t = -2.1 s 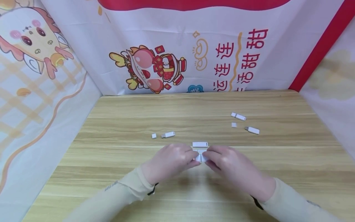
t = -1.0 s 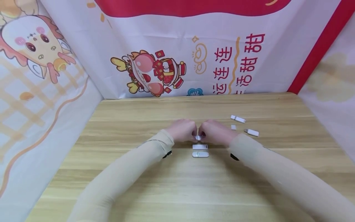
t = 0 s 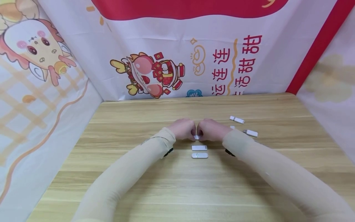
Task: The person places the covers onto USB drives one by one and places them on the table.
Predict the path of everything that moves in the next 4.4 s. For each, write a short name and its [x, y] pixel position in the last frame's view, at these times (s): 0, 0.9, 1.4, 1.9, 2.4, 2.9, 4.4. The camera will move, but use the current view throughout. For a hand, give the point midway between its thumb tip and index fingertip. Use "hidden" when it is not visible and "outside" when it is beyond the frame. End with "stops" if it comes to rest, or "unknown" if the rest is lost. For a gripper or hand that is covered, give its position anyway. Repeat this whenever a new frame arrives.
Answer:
left hand: [192, 138] [192, 139] [192, 139] [192, 140] [190, 138] [165, 131] [153, 142]
right hand: [196, 137] [196, 137] [196, 137] [196, 139] [197, 138] [192, 131] [166, 139]

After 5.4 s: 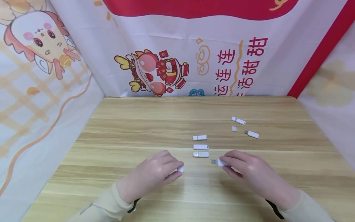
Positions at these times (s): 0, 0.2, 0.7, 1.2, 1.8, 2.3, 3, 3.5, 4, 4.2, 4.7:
white USB drive body with dark band: [222, 163] [227, 165] [225, 168] [218, 168] [211, 172] [209, 174] [207, 169] [205, 168] [204, 168] [203, 167] [203, 161]
small white USB cap: [181, 169] [185, 175] [189, 175] [191, 173] [196, 173] [197, 174] [199, 170] [197, 169] [198, 168] [197, 168] [198, 162]
left hand: [180, 169] [184, 173] [188, 175] [192, 174] [196, 172] [198, 173] [199, 169] [195, 169] [195, 169] [195, 168] [197, 163]
right hand: [218, 164] [224, 167] [222, 170] [216, 170] [209, 172] [207, 174] [203, 169] [202, 169] [202, 168] [201, 167] [201, 160]

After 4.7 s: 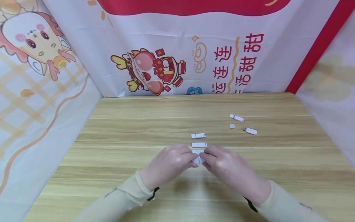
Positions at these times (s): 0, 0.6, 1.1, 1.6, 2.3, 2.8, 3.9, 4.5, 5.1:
white USB drive body with dark band: [201, 160] [202, 132] [201, 123] [198, 126] [198, 128] [198, 127] [198, 127] [198, 128] [202, 130]
small white USB cap: [196, 160] [197, 133] [196, 123] [193, 126] stops
left hand: [195, 161] [196, 135] [194, 126] [191, 128] [191, 128] [190, 128] [191, 128] [191, 129] [208, 124]
right hand: [199, 159] [199, 136] [197, 125] [196, 127] [198, 128] [197, 128] [197, 128] [197, 129] [229, 118]

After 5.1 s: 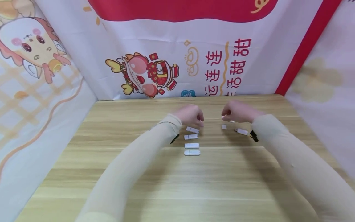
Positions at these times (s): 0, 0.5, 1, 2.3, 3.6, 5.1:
plain white USB drive body: [242, 131] [242, 131] [241, 131] [237, 128] [198, 154] [193, 150]
small white USB cap: [224, 126] [224, 126] [225, 127] [215, 124] [170, 154] [177, 150]
left hand: [200, 124] [219, 125] [222, 127] [214, 126] [170, 158] [178, 153]
right hand: [219, 119] [239, 128] [238, 131] [233, 131] [193, 159] [188, 154]

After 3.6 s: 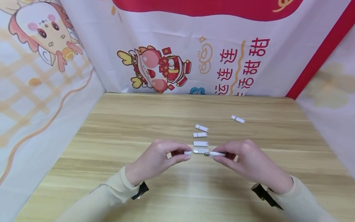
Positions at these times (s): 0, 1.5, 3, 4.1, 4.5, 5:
plain white USB drive body: [216, 154] [212, 150] [210, 148] [208, 147] stops
small white USB cap: [188, 153] [196, 149] [203, 149] stops
left hand: [188, 156] [196, 152] [202, 150] [201, 147] stops
right hand: [211, 159] [207, 154] [206, 150] [205, 148] stops

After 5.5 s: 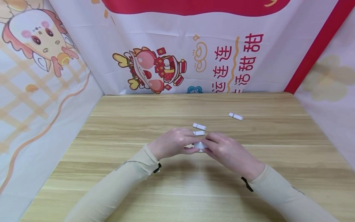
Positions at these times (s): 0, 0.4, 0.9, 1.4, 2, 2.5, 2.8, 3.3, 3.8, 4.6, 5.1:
plain white USB drive body: [202, 146] [203, 146] [203, 147] [204, 145] [204, 146] [204, 146] [203, 136] [204, 119] [200, 117] [199, 120] [201, 121]
small white USB cap: [197, 146] [198, 146] [198, 147] [198, 145] [199, 146] [198, 146] [199, 136] [199, 119] [196, 117] [196, 120] [196, 120]
left hand: [199, 145] [198, 146] [198, 147] [195, 144] [195, 147] [194, 146] [196, 137] [196, 121] [193, 118] [191, 121] [193, 113]
right hand: [200, 146] [200, 146] [201, 147] [201, 145] [202, 149] [201, 148] [201, 139] [200, 121] [198, 119] [198, 121] [213, 111]

